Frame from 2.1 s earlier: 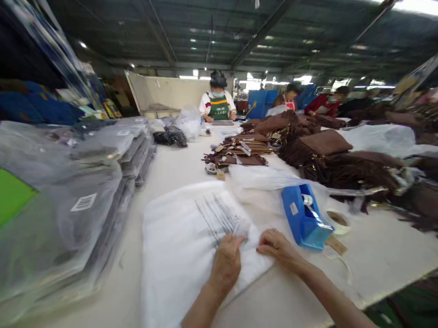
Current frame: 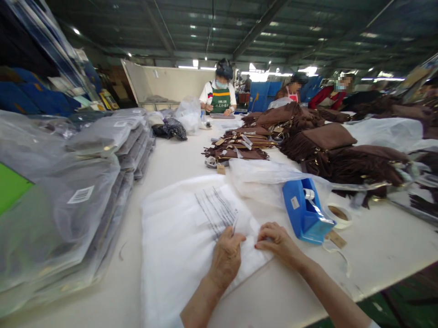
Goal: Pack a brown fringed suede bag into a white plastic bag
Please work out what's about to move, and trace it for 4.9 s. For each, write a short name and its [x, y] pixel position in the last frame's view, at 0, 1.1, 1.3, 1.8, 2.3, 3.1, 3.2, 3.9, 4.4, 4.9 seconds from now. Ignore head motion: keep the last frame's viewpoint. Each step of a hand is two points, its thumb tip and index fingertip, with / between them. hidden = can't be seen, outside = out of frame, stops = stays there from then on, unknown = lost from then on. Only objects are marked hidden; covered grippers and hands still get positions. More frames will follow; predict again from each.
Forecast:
left hand: [235, 241]/[246, 241] [236, 239]/[243, 238] [235, 240]/[241, 229] [235, 240]/[241, 226] [246, 248]/[247, 230] [234, 241]/[247, 236] [235, 241]/[246, 236] [242, 245]/[244, 230] [236, 238]/[241, 229] [232, 236]/[238, 227]
right hand: [254, 247]/[258, 247] [257, 246]/[259, 245] [257, 245]/[260, 245] [254, 236]/[259, 238] [242, 218]/[247, 223] [255, 238]/[259, 241] [254, 234]/[259, 238] [245, 223]/[250, 223] [260, 228]/[260, 227] [254, 235]/[249, 234]

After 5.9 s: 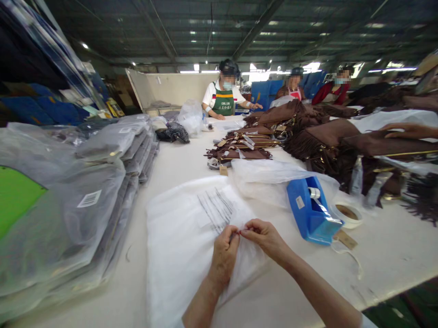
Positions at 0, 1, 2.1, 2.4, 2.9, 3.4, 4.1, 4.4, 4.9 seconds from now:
left hand: [238, 236]/[242, 237] [239, 239]/[250, 230] [251, 245]/[249, 235] [246, 240]/[247, 237] [237, 240]/[250, 232] [240, 241]/[250, 233] [239, 240]/[245, 223] [241, 240]/[251, 236] [241, 240]/[249, 235]
right hand: [242, 232]/[245, 235] [256, 217]/[253, 214] [249, 218]/[246, 211] [243, 216]/[242, 210] [266, 245]/[262, 233] [259, 235]/[262, 238] [261, 251]/[259, 240] [257, 240]/[263, 243] [258, 242]/[265, 244]

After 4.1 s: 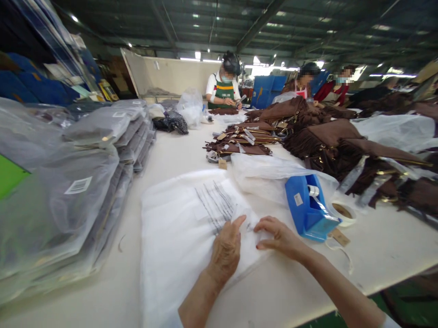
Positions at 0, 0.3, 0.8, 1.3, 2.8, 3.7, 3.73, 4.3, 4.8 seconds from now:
left hand: [236, 234]/[243, 218] [238, 234]/[248, 230] [238, 234]/[246, 229] [252, 250]/[246, 229] [255, 246]/[244, 225] [238, 237]/[250, 231] [238, 237]/[250, 231] [254, 248]/[249, 229] [237, 235]/[248, 219]
right hand: [257, 245]/[256, 234] [254, 235]/[259, 237] [255, 236]/[261, 238] [246, 219]/[253, 221] [247, 216]/[248, 216] [255, 233]/[260, 234] [255, 235]/[260, 234] [251, 224]/[260, 229] [258, 243]/[258, 232]

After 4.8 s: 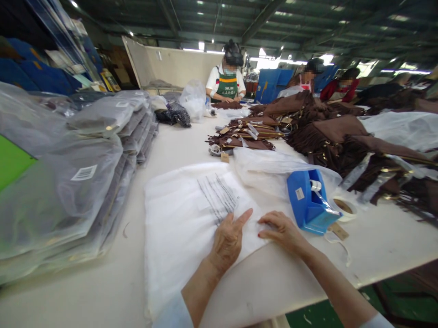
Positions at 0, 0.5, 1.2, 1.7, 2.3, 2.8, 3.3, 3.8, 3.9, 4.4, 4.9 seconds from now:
left hand: [238, 225]/[250, 211] [245, 230]/[250, 225] [237, 226]/[246, 222] [256, 242]/[248, 224] [239, 226]/[244, 225] [251, 235]/[249, 222] [239, 226]/[246, 219] [248, 231]/[247, 223] [256, 241]/[247, 223] [239, 228]/[248, 216] [239, 228]/[257, 220]
right hand: [259, 234]/[259, 225] [258, 216]/[262, 221] [260, 236]/[261, 231] [257, 218]/[262, 224] [260, 232]/[262, 230] [256, 216]/[263, 222] [262, 234]/[262, 226] [257, 220]/[264, 225] [255, 218]/[262, 223] [260, 234]/[260, 227] [255, 219]/[262, 224]

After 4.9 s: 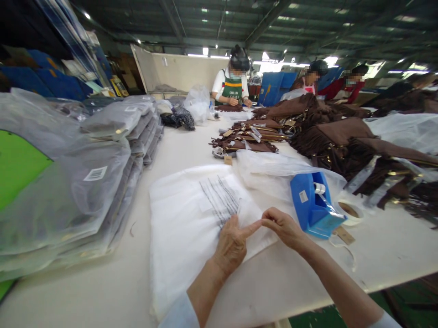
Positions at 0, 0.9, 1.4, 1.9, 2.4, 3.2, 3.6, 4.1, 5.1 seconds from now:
left hand: [241, 229]/[260, 221] [240, 229]/[258, 217] [245, 229]/[255, 217] [240, 227]/[254, 212] [242, 230]/[254, 223] [242, 230]/[257, 222] [251, 234]/[254, 223] [245, 226]/[250, 221] [243, 228]/[253, 222]
right hand: [258, 220]/[264, 225] [263, 233]/[263, 230] [257, 218]/[263, 224] [263, 226]/[262, 221] [260, 223]/[264, 228] [262, 230]/[263, 231] [259, 220]/[265, 225] [265, 212]/[268, 219] [259, 226]/[266, 233]

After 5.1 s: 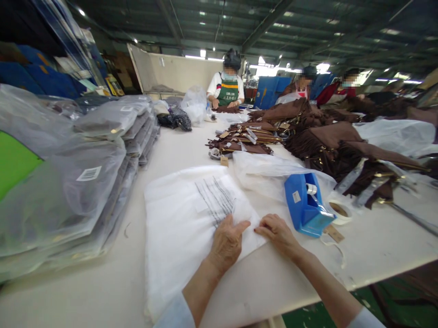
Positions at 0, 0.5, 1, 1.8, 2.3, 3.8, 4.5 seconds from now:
left hand: [239, 228]/[249, 221] [255, 239]/[249, 223] [239, 226]/[246, 215] [238, 227]/[249, 219] [239, 225]/[246, 213] [239, 227]/[250, 212] [251, 238]/[249, 219]
right hand: [256, 226]/[262, 232] [250, 213]/[258, 219] [257, 232]/[257, 226] [254, 216]/[261, 221] [257, 213]/[257, 214] [259, 234]/[259, 225] [251, 214]/[256, 219]

